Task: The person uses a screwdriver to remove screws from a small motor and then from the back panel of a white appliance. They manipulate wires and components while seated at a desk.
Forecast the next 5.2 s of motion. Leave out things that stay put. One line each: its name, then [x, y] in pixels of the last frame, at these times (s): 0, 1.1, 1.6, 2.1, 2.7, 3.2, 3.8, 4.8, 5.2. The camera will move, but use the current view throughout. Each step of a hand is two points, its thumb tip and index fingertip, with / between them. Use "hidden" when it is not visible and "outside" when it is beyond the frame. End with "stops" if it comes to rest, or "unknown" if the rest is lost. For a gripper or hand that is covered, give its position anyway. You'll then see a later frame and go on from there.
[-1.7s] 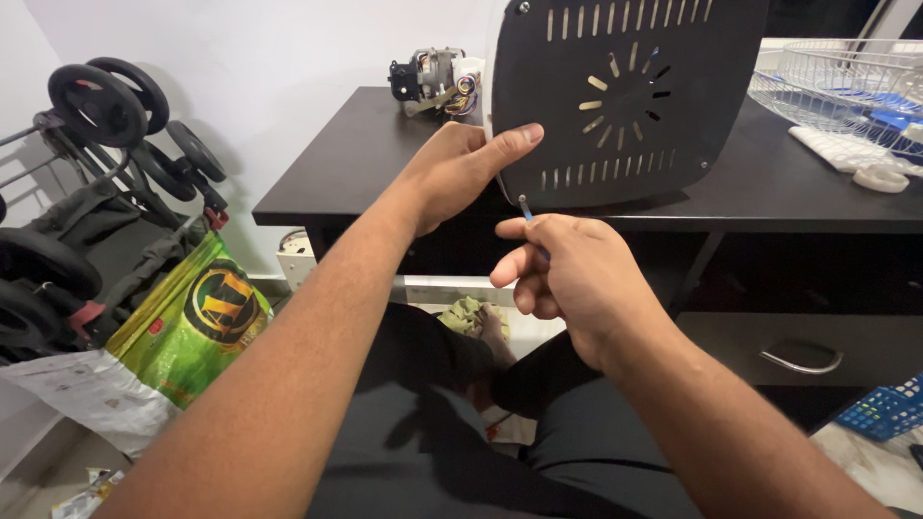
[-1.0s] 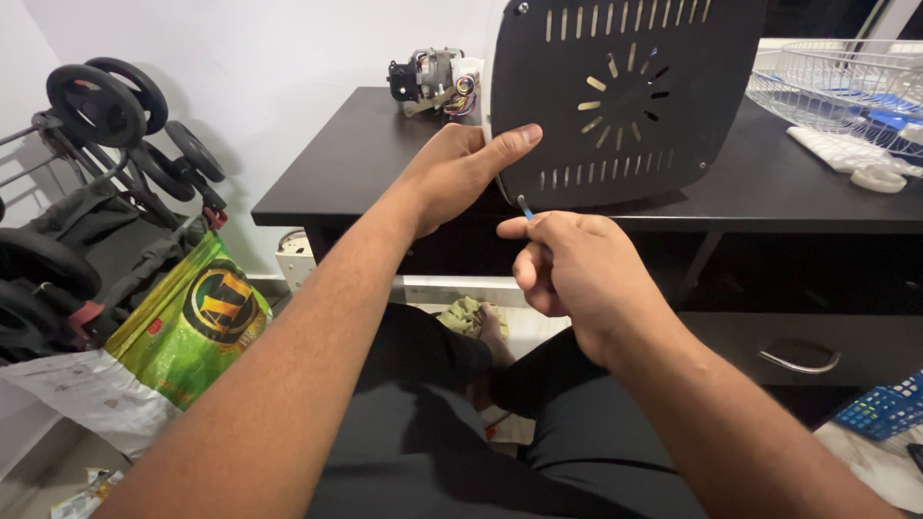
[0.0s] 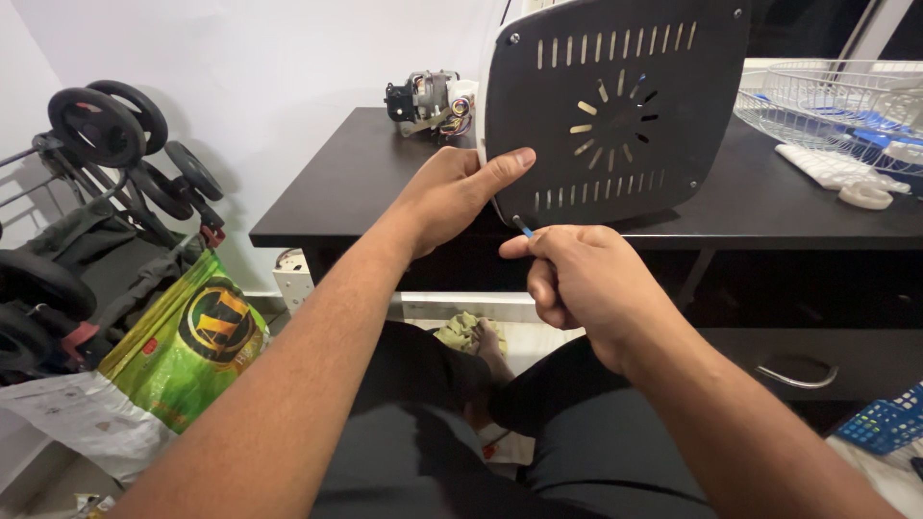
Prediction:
small blue screwdriver: [526, 231] [530, 233] [521, 229] [527, 228] [527, 230] [526, 231] [526, 225] [560, 199] [567, 198]
small silver screw: [515, 218] [520, 222] [515, 220] [517, 220] [516, 222] [515, 223] [520, 221] [552, 196] [560, 195]
left hand: [531, 158]/[517, 204] [536, 162]/[505, 211] [530, 162]/[509, 200] [532, 162]/[517, 195] [532, 164]/[512, 204] [531, 166]/[516, 195] [533, 166]/[517, 196] [523, 189]/[535, 185] [528, 186]/[547, 186]
right hand: [543, 239]/[506, 255] [537, 241]/[513, 260] [529, 251]/[545, 272] [547, 229]/[520, 252] [543, 228]/[519, 239] [535, 227]/[516, 235] [529, 226]/[541, 248] [575, 193]/[575, 205] [582, 195]/[582, 202]

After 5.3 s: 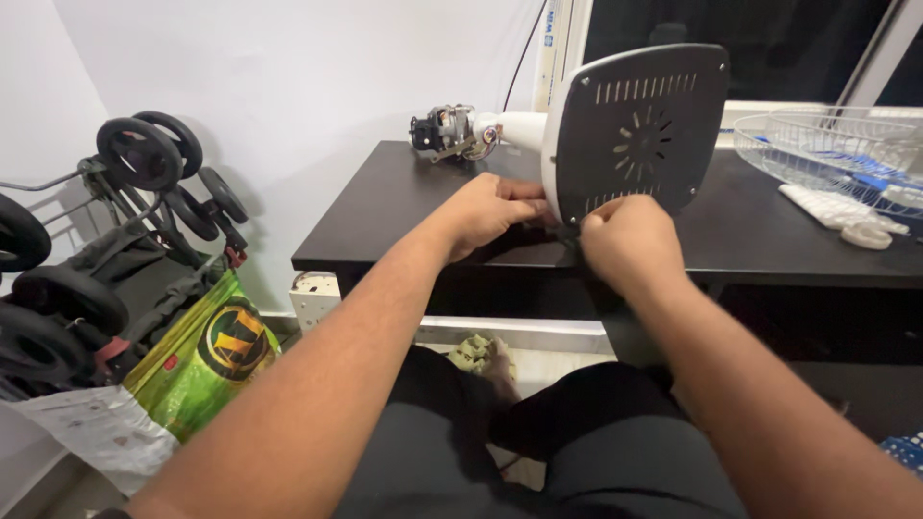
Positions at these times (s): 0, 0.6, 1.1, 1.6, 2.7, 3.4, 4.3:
left hand: [543, 211]/[561, 211] [546, 210]/[556, 211] [558, 192]/[563, 188] [552, 197]/[560, 188] stops

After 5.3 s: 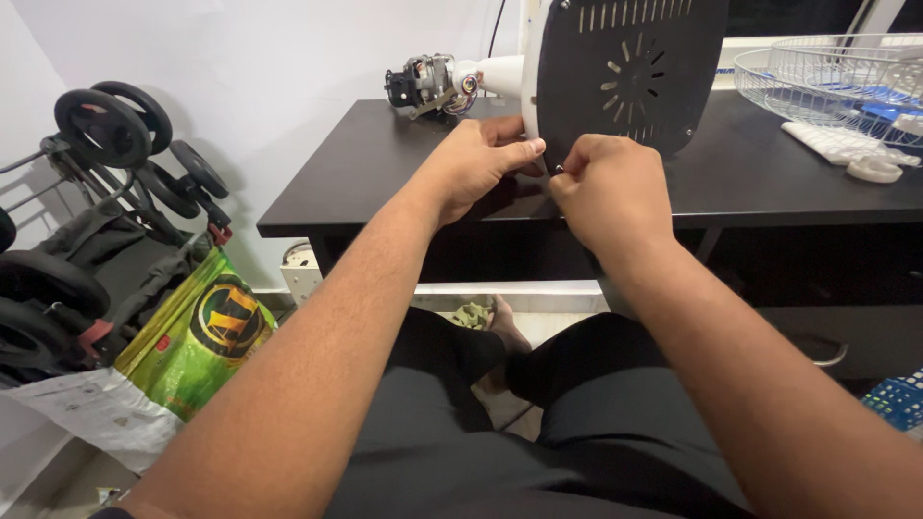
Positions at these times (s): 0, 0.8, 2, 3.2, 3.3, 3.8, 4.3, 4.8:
small blue screwdriver: hidden [568, 171] hidden hidden hidden [594, 178] [597, 178] [588, 179]
right hand: [563, 178]/[571, 177] [582, 174]/[583, 171] [582, 169]/[585, 174] [579, 172]/[587, 180] [579, 172]/[587, 179] [577, 176]/[587, 181] [575, 172]/[589, 175] [573, 185]/[583, 177]

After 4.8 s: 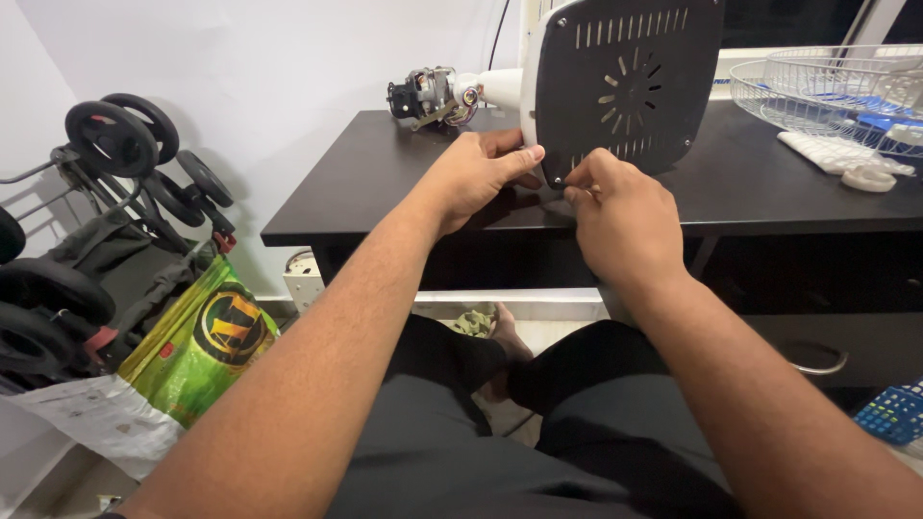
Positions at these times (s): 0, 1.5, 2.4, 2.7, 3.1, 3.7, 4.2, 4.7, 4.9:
right hand: [570, 192]/[579, 185] [566, 182]/[580, 191] [575, 181]/[575, 184] [585, 183]/[577, 186] [584, 185]/[580, 189] [579, 189]/[583, 184] [578, 175]/[585, 185] [582, 174]/[591, 183] [576, 185]/[588, 184]

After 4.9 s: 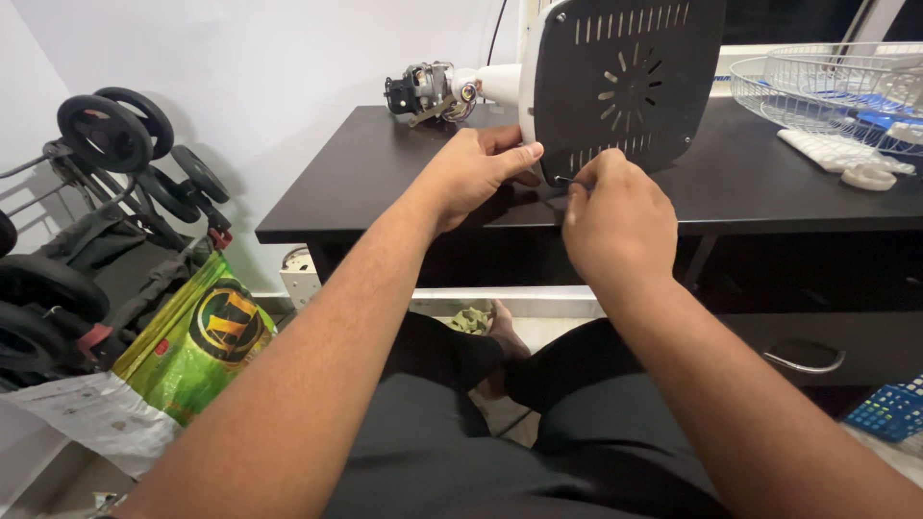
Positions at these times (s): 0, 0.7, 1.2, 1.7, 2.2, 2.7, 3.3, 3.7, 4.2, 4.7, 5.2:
small blue screwdriver: [571, 180] [591, 184] [589, 187] [581, 183] [573, 179] [575, 181] [578, 185] [580, 187] hidden hidden hidden
right hand: [576, 184]/[588, 183] [577, 177]/[585, 183] [570, 184]/[574, 178] [573, 176]/[580, 182] [574, 184]/[582, 183] [577, 178]/[577, 181] [571, 175]/[580, 183] [565, 186]/[576, 188] [570, 177]/[582, 190] [591, 183]/[593, 180] [581, 181]/[616, 167]

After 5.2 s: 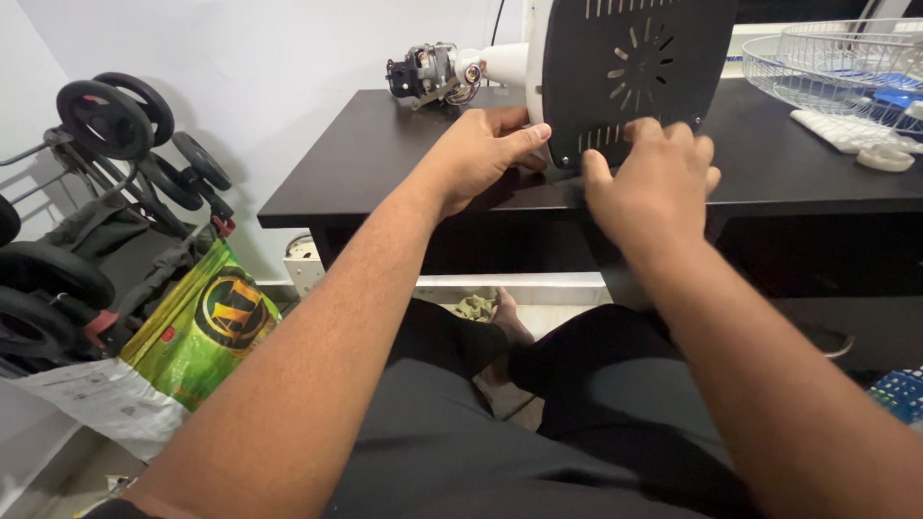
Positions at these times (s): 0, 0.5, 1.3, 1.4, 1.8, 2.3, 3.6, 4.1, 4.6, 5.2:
right hand: [589, 162]/[625, 148] [559, 166]/[578, 162] [568, 168]/[583, 166] [563, 169]/[582, 169] [565, 162]/[580, 168] [565, 162]/[583, 173] [842, 164]/[843, 159] outside outside outside

